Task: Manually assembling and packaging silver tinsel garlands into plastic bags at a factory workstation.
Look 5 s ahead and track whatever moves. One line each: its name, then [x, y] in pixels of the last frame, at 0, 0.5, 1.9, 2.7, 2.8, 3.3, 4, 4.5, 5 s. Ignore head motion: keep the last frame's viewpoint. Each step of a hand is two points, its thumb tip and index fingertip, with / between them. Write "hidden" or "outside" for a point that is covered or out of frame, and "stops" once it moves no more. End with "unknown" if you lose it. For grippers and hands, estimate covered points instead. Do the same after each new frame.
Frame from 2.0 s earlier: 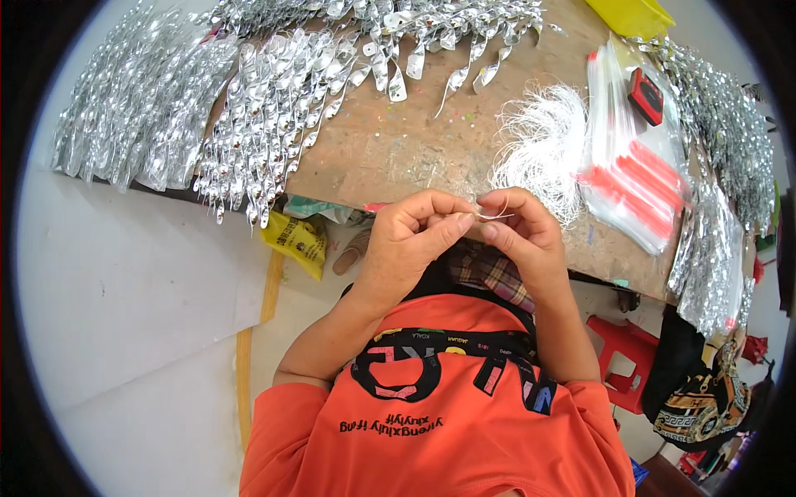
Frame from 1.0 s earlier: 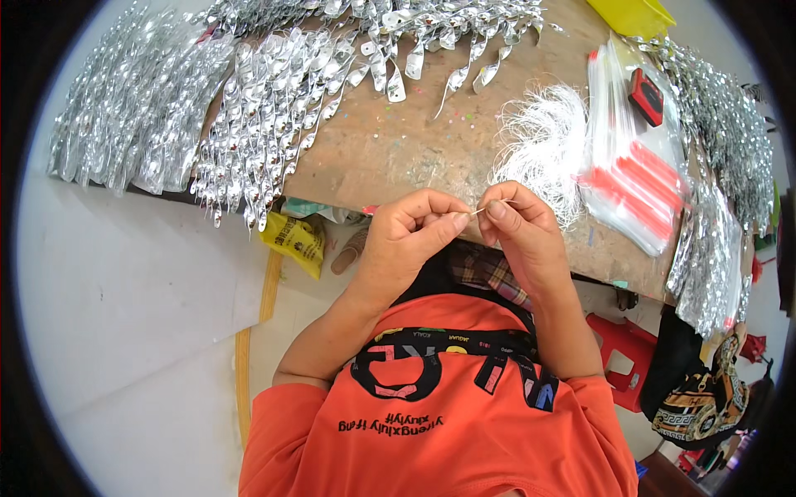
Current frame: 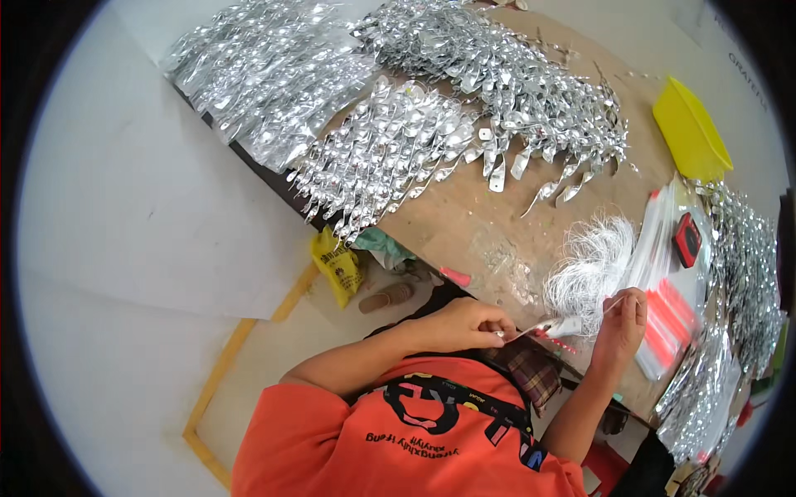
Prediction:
silver spiral strip: [500, 334] [409, 153] hidden hidden hidden hidden hidden hidden hidden
silver spiral strip: hidden hidden hidden hidden hidden hidden [531, 136] [567, 188] [479, 280]
left hand: [501, 341]/[511, 329] [410, 163]/[409, 146] [450, 238]/[459, 219] [463, 241]/[473, 220] [444, 218]/[450, 194] [436, 217]/[440, 194] [436, 217]/[442, 195] [440, 222]/[449, 194] [522, 332]/[559, 323]
right hand: [630, 297]/[627, 292] [586, 299]/[585, 288] [504, 199]/[508, 177] [503, 161]/[492, 146] [502, 153]/[486, 137] [542, 147]/[534, 132] [528, 168]/[529, 150] [588, 233]/[584, 213] [565, 339]/[567, 315]

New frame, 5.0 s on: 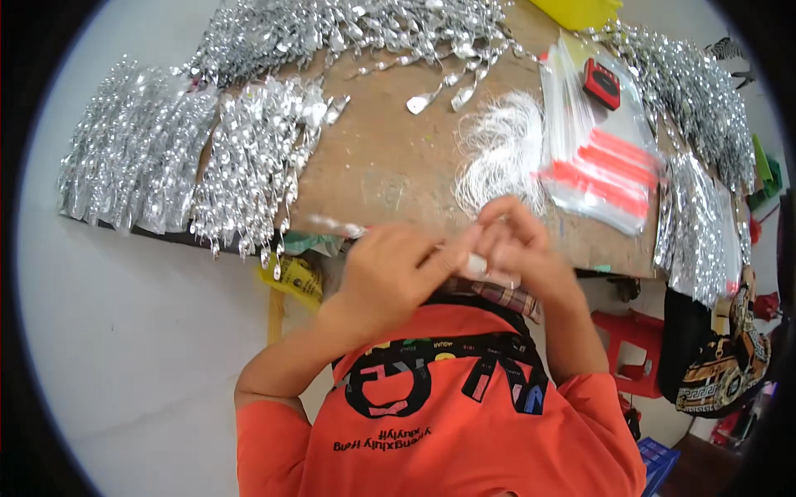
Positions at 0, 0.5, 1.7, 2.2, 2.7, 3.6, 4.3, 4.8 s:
silver spiral strip: [361, 231] [359, 183] [409, 197] [406, 202] [408, 199] [427, 201] [419, 237] [431, 219]
white string: hidden hidden [436, 212] [440, 211] [465, 203] [448, 195] [448, 198] [442, 207]
left hand: [438, 259]/[467, 231] [381, 225]/[372, 195] [435, 222]/[435, 221] [424, 222]/[428, 225] [427, 225]/[428, 220] [430, 224]/[450, 219] [445, 243]/[447, 227] [433, 233]/[439, 203]
right hand: [490, 244]/[483, 217] [500, 215]/[501, 211] [442, 202]/[439, 204] [447, 216]/[441, 194] [472, 213]/[470, 207] [462, 198]/[462, 195] [459, 196]/[450, 181] [452, 207]/[446, 192]

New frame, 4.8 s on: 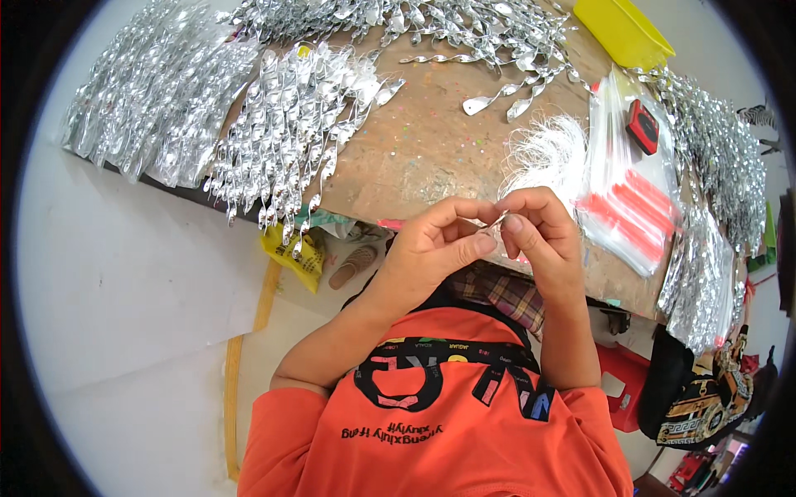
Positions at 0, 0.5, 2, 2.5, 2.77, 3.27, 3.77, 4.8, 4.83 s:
silver spiral strip: [488, 227] [489, 223] hidden [469, 227] [440, 231] [432, 242] [465, 249] hidden hidden
white string: [501, 217] [497, 215] hidden [509, 210] [495, 217] [486, 219] [484, 228] [473, 236] [472, 236]
left hand: [488, 242]/[496, 213] [488, 243]/[489, 213] [492, 221]/[502, 200] [476, 235]/[491, 196] [450, 239]/[463, 203] [446, 251]/[456, 214] [479, 246]/[483, 238] [464, 243]/[464, 240] [464, 243]/[464, 240]
right hand: [512, 220]/[506, 203] [500, 231]/[498, 198] [498, 225]/[499, 216] [526, 203]/[521, 201] [537, 193]/[528, 193] [538, 190]/[531, 191] [498, 216]/[493, 221] [490, 239]/[483, 230] [490, 240]/[483, 231]

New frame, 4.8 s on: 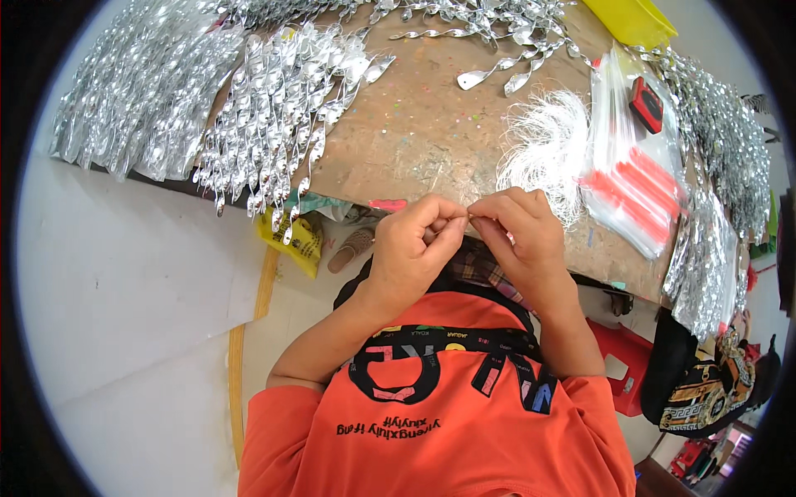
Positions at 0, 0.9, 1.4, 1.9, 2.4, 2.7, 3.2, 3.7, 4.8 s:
left hand: [459, 223]/[459, 220] [461, 216]/[466, 211] [462, 223]/[463, 221] [467, 224]/[471, 227] [463, 231]/[465, 226] [471, 233]/[474, 229] [466, 220]/[473, 214] [460, 219]/[465, 218] [446, 220]/[450, 218]
right hand: [487, 219]/[479, 210] [481, 223]/[483, 217] [482, 219]/[480, 211] [495, 215]/[491, 210] [500, 211]/[497, 210] [497, 216]/[500, 211] [488, 223]/[490, 223] [501, 213]/[493, 217] [485, 222]/[482, 202]

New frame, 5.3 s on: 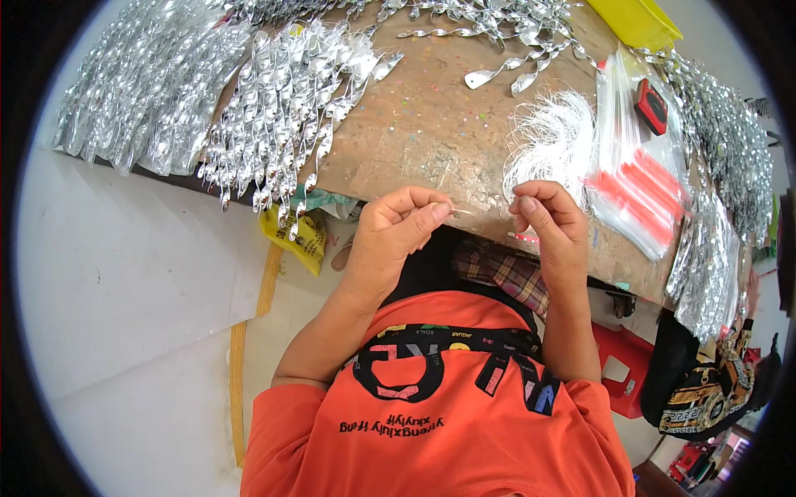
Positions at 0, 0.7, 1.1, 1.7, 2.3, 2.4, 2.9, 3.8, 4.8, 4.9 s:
white string: [475, 212] [459, 203] [461, 202] [476, 207] [467, 209] [471, 212] [485, 219] [469, 217] [476, 223] [476, 223]
left hand: [443, 209]/[446, 210] [433, 195]/[436, 196] [434, 193]/[438, 195] [442, 209]/[441, 211] [454, 216]/[450, 211] [459, 219]/[457, 213] [467, 218]/[475, 211] [460, 225]/[461, 216] [467, 222]/[469, 220] [467, 222]/[470, 219]
right hand: [529, 201]/[517, 191] [507, 202]/[478, 199] [503, 203]/[479, 203] [510, 205]/[508, 206] [484, 222]/[482, 202] [484, 219]/[483, 206] [491, 219]/[494, 216] [482, 218]/[485, 211] [487, 225]/[488, 219] [488, 224]/[489, 219]

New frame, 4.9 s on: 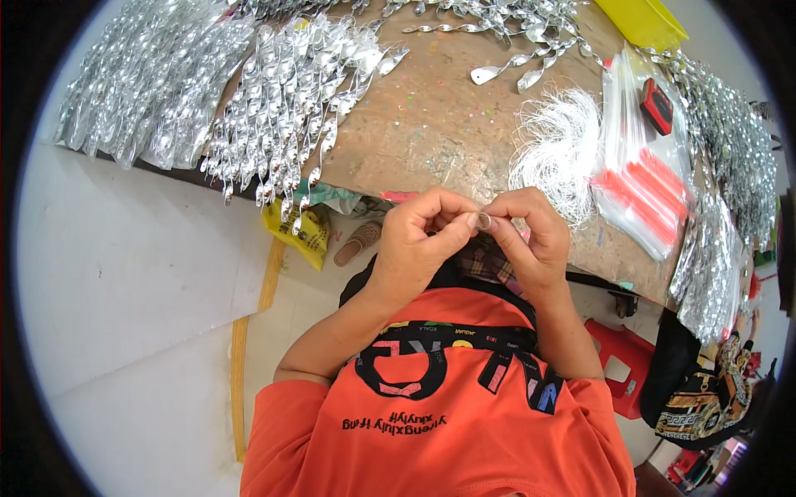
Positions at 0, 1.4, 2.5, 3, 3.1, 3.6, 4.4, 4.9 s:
white string: [481, 220] [549, 197] hidden hidden hidden hidden hidden hidden
silver spiral strip: [521, 58] [521, 58] [521, 58] [478, 19] outside [376, 219] [394, 225] [406, 228]
left hand: [473, 219]/[475, 216] [478, 248]/[482, 226] [482, 86]/[478, 65] [425, 7]/[420, 13] outside [350, 131]/[364, 138] [405, 162]/[421, 157] [428, 175]/[439, 163]
right hand: [494, 221]/[495, 216] [631, 164]/[627, 154] [489, 211]/[489, 205] [498, 211]/[498, 205] [515, 207]/[514, 201] [547, 195]/[547, 192] [522, 135]/[522, 130] [568, 117]/[563, 113]

